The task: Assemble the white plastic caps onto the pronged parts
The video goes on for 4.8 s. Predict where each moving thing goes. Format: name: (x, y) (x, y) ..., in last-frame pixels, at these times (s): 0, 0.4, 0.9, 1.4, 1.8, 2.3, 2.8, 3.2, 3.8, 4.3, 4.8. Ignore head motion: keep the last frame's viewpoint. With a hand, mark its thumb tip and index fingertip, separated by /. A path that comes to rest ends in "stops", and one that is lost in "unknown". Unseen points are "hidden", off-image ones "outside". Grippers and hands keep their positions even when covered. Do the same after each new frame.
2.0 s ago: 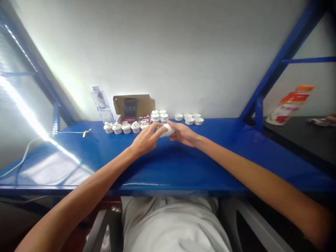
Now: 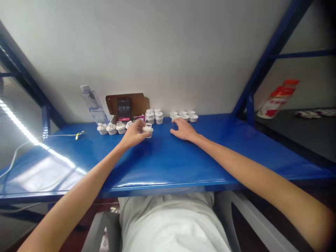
white pronged plastic part: (148, 130) (135, 135) (114, 137) (97, 138) (95, 138) (92, 137) stops
white pronged plastic part: (159, 121) (159, 121) (159, 121) (159, 121) (157, 123) (160, 139) (156, 136) (152, 133) (129, 121) (128, 125) (129, 129)
white plastic cap: (159, 115) (159, 115) (159, 115) (159, 115) (157, 116) (162, 130) (161, 134) (158, 131) (168, 126) (168, 124) (164, 117)
left hand: (151, 134)/(146, 128) (137, 141)/(135, 133) unknown
right hand: (172, 130)/(171, 123) (170, 131)/(166, 129) (170, 131)/(167, 129) (169, 132)/(165, 125) (159, 123)/(157, 114) (156, 131)/(162, 133) (153, 124)/(157, 138) (159, 122)/(159, 131) (167, 128)/(166, 123) (168, 125)/(170, 122) (166, 131)/(165, 127)

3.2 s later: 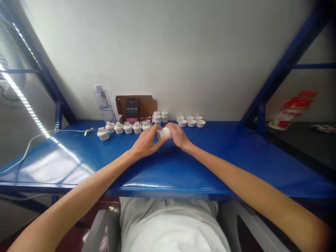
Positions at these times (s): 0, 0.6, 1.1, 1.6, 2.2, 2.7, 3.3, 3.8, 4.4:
white pronged plastic part: (161, 134) (139, 121) (137, 125) (137, 129) (122, 134) (114, 136) stops
white plastic cap: (166, 133) (175, 129) (175, 127) (172, 119) stops
white pronged plastic part: (165, 120) (165, 120) (165, 120) (165, 120) (164, 121) (166, 134) (162, 138) (160, 133) (153, 132)
white plastic cap: (165, 114) (165, 114) (165, 114) (165, 114) (164, 115) (166, 128) (166, 136) (165, 132) (159, 133)
left hand: (166, 139)/(163, 134) (139, 122)/(139, 121) (140, 128)/(137, 124) (141, 135)/(137, 127) (126, 137)/(121, 132) (120, 137)/(113, 126) (160, 141)/(167, 137) (161, 137)/(165, 126) (152, 122)/(152, 133)
right hand: (167, 124)/(166, 133) (174, 131)/(173, 126) (174, 128)/(177, 125) (172, 134)/(171, 130) (165, 124)/(164, 116) (165, 127)/(166, 124) (160, 124)/(163, 139) (162, 122)/(163, 133) (154, 135)/(152, 131)

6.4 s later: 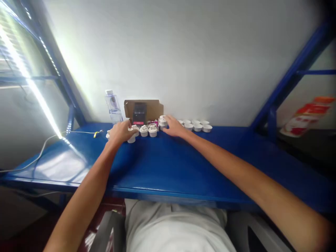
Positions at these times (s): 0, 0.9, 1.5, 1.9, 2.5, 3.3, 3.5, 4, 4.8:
white pronged plastic part: (163, 127) (165, 144) (148, 128) (151, 132) (156, 136) (140, 141) (139, 140) hidden hidden
white plastic cap: (163, 122) (170, 142) (171, 129) (171, 132) (171, 122) stops
white pronged plastic part: hidden (163, 124) (163, 124) (163, 124) (163, 124) (163, 124) (162, 124) (166, 146) (157, 129)
white plastic cap: (163, 117) (163, 117) (163, 117) (163, 117) (163, 117) (163, 117) (162, 119) (168, 140) (168, 129)
left hand: (138, 130)/(131, 128) (173, 148)/(165, 140) (149, 122)/(152, 126) (152, 133)/(156, 130) (158, 138)/(160, 134) (144, 142)/(139, 136) (146, 140)/(139, 133) (165, 144)/(160, 136) (156, 124)/(157, 131)

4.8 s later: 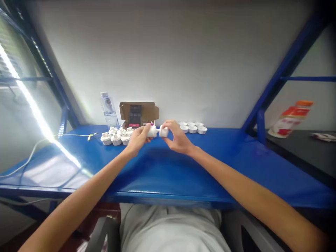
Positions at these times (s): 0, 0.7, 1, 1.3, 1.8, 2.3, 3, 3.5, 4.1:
white pronged plastic part: (153, 132) (153, 140) (149, 140) (148, 140) (147, 138) (145, 138) (145, 138) (146, 140) (158, 141)
left hand: (152, 126)/(153, 133) (155, 145)/(153, 138) (150, 145)/(149, 138) (150, 143)/(147, 137) (149, 141)/(150, 134) (165, 149)/(165, 152) (167, 146)/(168, 147) (149, 125)/(149, 126) (159, 134)/(159, 134)
right hand: (163, 134)/(163, 130) (168, 136)/(171, 133) (166, 141)/(168, 143) (166, 142)/(167, 143) (167, 144)/(167, 143) (170, 149)/(166, 145) (174, 148)/(169, 146) (168, 143)/(162, 127) (166, 140)/(169, 135)

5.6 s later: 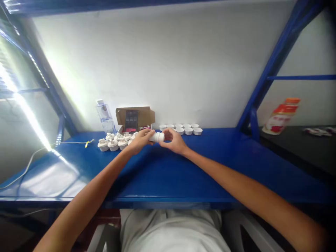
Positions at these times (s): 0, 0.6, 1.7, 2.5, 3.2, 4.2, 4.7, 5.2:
white pronged plastic part: (154, 137) (152, 135) (153, 139) (160, 141) (157, 141) (160, 138) (158, 144) (160, 146)
left hand: (157, 130)/(156, 134) (153, 127)/(154, 133) (156, 135)/(156, 136) (160, 134)/(159, 138) (153, 132)/(153, 141) (166, 140)/(163, 139) (162, 149)/(158, 143) (159, 150)/(158, 139)
right hand: (159, 143)/(162, 135) (162, 142)/(160, 135) (159, 144)/(155, 136) (165, 132)/(164, 142) (158, 142)/(157, 138) (167, 130)/(168, 138) (158, 145)/(160, 140) (160, 149)/(158, 141)

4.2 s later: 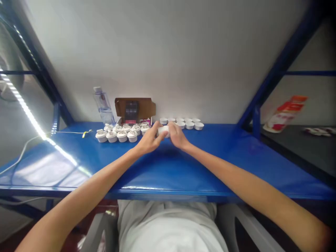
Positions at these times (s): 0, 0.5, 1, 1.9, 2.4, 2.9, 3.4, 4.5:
white plastic cap: (164, 121) (164, 121) (164, 121) (161, 127) (168, 139) (165, 127) (165, 130) (164, 131)
white pronged plastic part: (161, 131) (159, 137) (160, 139) (156, 123) stops
white plastic cap: (165, 130) (159, 133) (160, 134) (156, 117) stops
white pronged plastic part: (145, 129) (145, 129) (145, 130) (145, 131) (152, 136) (159, 137) (157, 129) (157, 130)
left hand: (167, 133)/(164, 132) (162, 142)/(158, 136) (159, 143)/(159, 132) (145, 134)/(147, 126) (154, 137)/(155, 132) (162, 143)/(161, 133) (160, 132)/(157, 128) (161, 133)/(159, 128)
right hand: (169, 123)/(169, 131) (159, 138)/(160, 133) (160, 142)/(159, 134) (160, 127)/(155, 118) (174, 137)/(164, 133) (162, 133)/(165, 123) (162, 135)/(164, 127) (161, 133)/(162, 129)

